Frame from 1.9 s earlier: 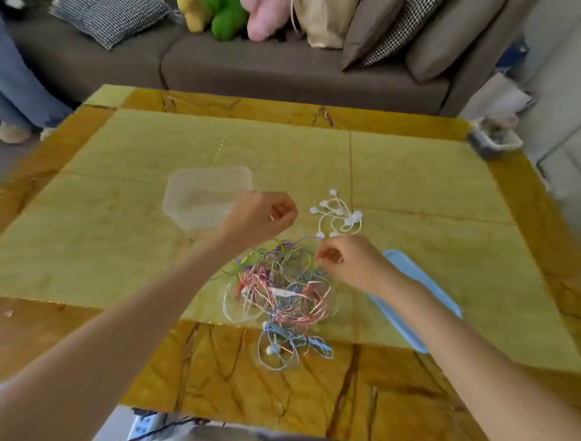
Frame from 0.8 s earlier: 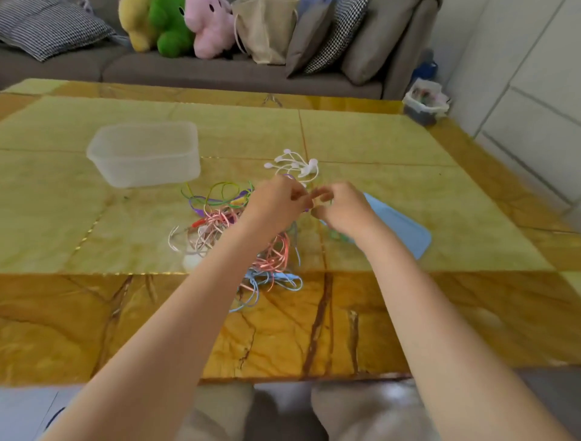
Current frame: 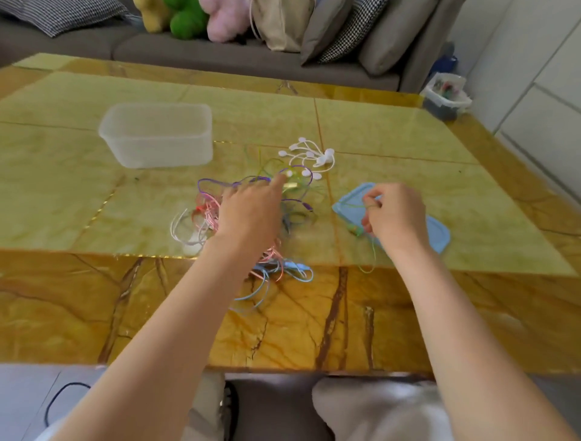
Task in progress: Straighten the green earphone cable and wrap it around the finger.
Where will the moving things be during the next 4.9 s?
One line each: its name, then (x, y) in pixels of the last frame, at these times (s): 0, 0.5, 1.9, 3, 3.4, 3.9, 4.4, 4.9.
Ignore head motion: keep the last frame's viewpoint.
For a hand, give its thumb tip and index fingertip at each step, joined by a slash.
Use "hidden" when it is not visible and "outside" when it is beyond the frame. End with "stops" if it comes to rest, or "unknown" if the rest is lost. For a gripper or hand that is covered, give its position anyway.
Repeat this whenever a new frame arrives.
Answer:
green earphone cable: (340, 214) (338, 207) (402, 169) (375, 211) (369, 206) (358, 202) (362, 181) (372, 208)
left hand: (273, 201)/(285, 169) (278, 221)/(289, 203) (300, 180)/(307, 167) (375, 189)/(375, 180) (355, 178)/(353, 176) (318, 158)/(313, 159) (319, 160)/(333, 160) (363, 196)/(366, 191)
right hand: (376, 204)/(362, 209) (345, 235)/(345, 220) (425, 140)/(435, 127) (394, 173)/(391, 183) (392, 168)/(399, 174) (378, 190)/(382, 192) (409, 171)/(403, 174) (400, 167)/(394, 165)

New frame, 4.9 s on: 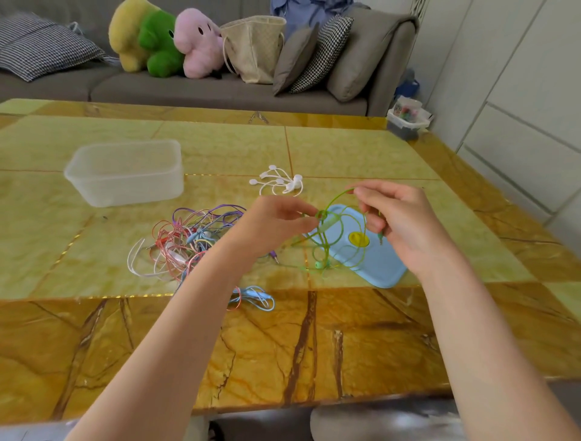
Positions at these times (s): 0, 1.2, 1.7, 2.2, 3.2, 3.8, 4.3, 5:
green earphone cable: (331, 232) (319, 241) (316, 242) (315, 230) (333, 251) (323, 236) (335, 240) (345, 204)
left hand: (321, 222)/(323, 217) (316, 217)/(319, 218) (316, 223)/(316, 217) (287, 199)/(285, 201) (323, 214)/(341, 210) (277, 223)/(280, 227) (327, 219)/(327, 222) (286, 186)/(288, 207)
right hand: (355, 192)/(348, 190) (323, 216)/(325, 212) (319, 221)/(320, 216) (336, 202)/(341, 195) (335, 213)/(335, 206) (360, 198)/(357, 190) (349, 195)/(350, 193) (431, 151)/(398, 179)

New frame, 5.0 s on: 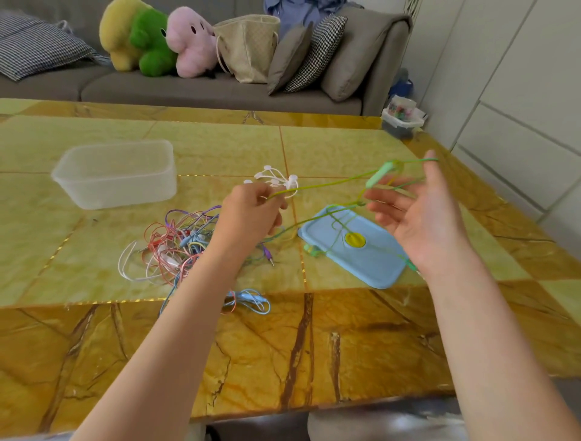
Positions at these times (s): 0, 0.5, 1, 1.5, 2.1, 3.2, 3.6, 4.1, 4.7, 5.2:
green earphone cable: (340, 205) (337, 204) (357, 238) (331, 243) (333, 239) (328, 224) (350, 223) (348, 212) (351, 205) (358, 194)
left hand: (280, 187)/(283, 208) (298, 225)/(279, 210) (360, 245)/(365, 224) (314, 212)/(315, 218) (321, 213)/(323, 218) (331, 195)/(327, 191) (328, 191)/(321, 195) (263, 167)/(268, 182) (236, 189)/(253, 185) (269, 166)/(248, 134)
right hand: (427, 150)/(394, 179) (382, 161)/(380, 159) (365, 188)/(362, 190) (373, 188)/(354, 171) (322, 214)/(329, 211) (341, 194)/(358, 198) (365, 181)/(371, 181) (430, 164)/(420, 199) (464, 195)/(444, 195) (489, 168)/(494, 149)

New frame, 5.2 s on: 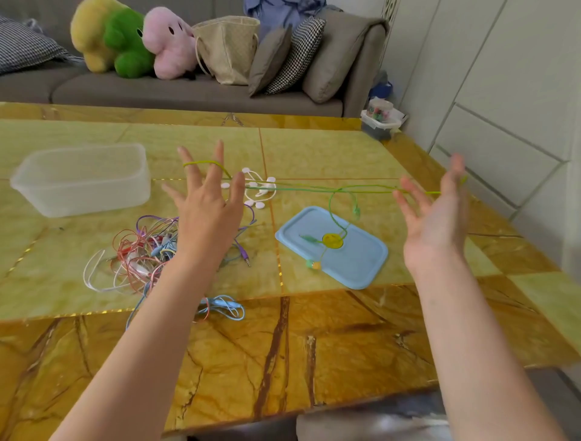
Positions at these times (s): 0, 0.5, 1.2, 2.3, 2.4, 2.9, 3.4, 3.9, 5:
green earphone cable: (331, 195) (320, 215) (343, 247) (346, 253) (350, 260) (339, 274) (346, 274) (363, 281) (343, 268)
left hand: (240, 169)/(219, 137) (227, 178)/(206, 129) (338, 246)/(345, 236) (334, 151)/(361, 163) (350, 184)/(372, 182) (312, 189)/(343, 186) (314, 215)/(326, 185) (351, 237)/(347, 195) (337, 189)/(337, 215)
right hand: (456, 168)/(460, 150) (373, 188)/(420, 172) (356, 169)/(347, 157) (383, 260)/(396, 273) (401, 243)/(411, 260) (332, 228)/(332, 207) (359, 196)/(350, 207) (384, 193)/(383, 200) (333, 211)/(322, 208)

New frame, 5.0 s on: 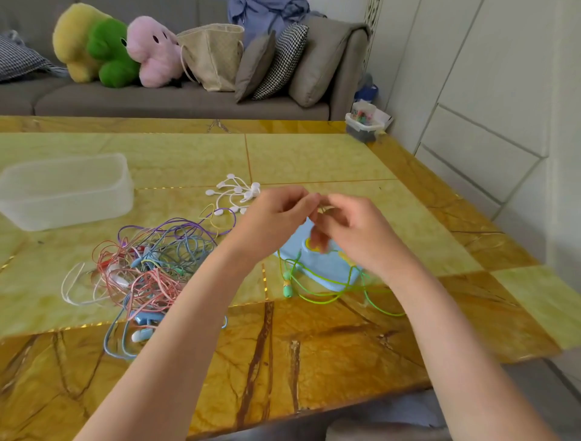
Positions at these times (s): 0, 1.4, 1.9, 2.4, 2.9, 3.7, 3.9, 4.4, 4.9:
green earphone cable: (322, 271) (325, 279) (309, 277) (321, 259) (314, 260) (307, 251) (313, 256) (292, 216) (305, 257)
left hand: (314, 193)/(314, 219) (326, 190)/(359, 194) (282, 178)/(290, 157) (321, 221)/(343, 235) (322, 200)/(361, 196) (318, 227)/(337, 230) (326, 244)/(355, 248) (276, 165)/(305, 145) (316, 235)/(337, 239)
right hand: (311, 215)/(300, 212) (313, 208)/(318, 235) (297, 253)/(313, 272) (318, 202)/(323, 207) (315, 197)/(317, 222) (311, 216)/(312, 224) (320, 205)/(332, 216) (304, 229)/(295, 244) (310, 226)/(318, 229)

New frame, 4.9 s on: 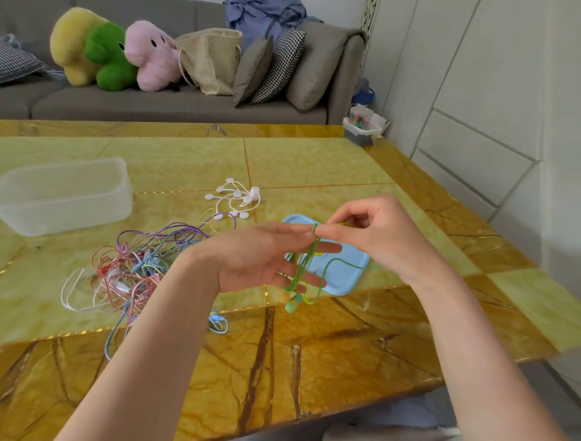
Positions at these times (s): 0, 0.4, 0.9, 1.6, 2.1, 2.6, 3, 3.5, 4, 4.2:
green earphone cable: (306, 262) (312, 263) (290, 204) (303, 267) (322, 253) (292, 200) (273, 216) (286, 229) (313, 271) (316, 248)
left hand: (317, 239)/(338, 244) (329, 241)/(364, 246) (274, 165)/(299, 142) (324, 241)/(343, 255) (328, 220)/(372, 216) (276, 172)/(295, 154) (256, 181)/(273, 169) (276, 189)/(308, 199) (333, 249)/(363, 258) (331, 223)/(371, 216)
right hand: (311, 231)/(319, 234) (314, 214)/(336, 231) (298, 228)/(295, 253) (312, 248)/(336, 238) (294, 225)/(294, 226) (298, 235)/(310, 270) (309, 252)/(320, 267) (319, 239)/(322, 245) (320, 222)/(338, 223) (325, 216)/(325, 222)

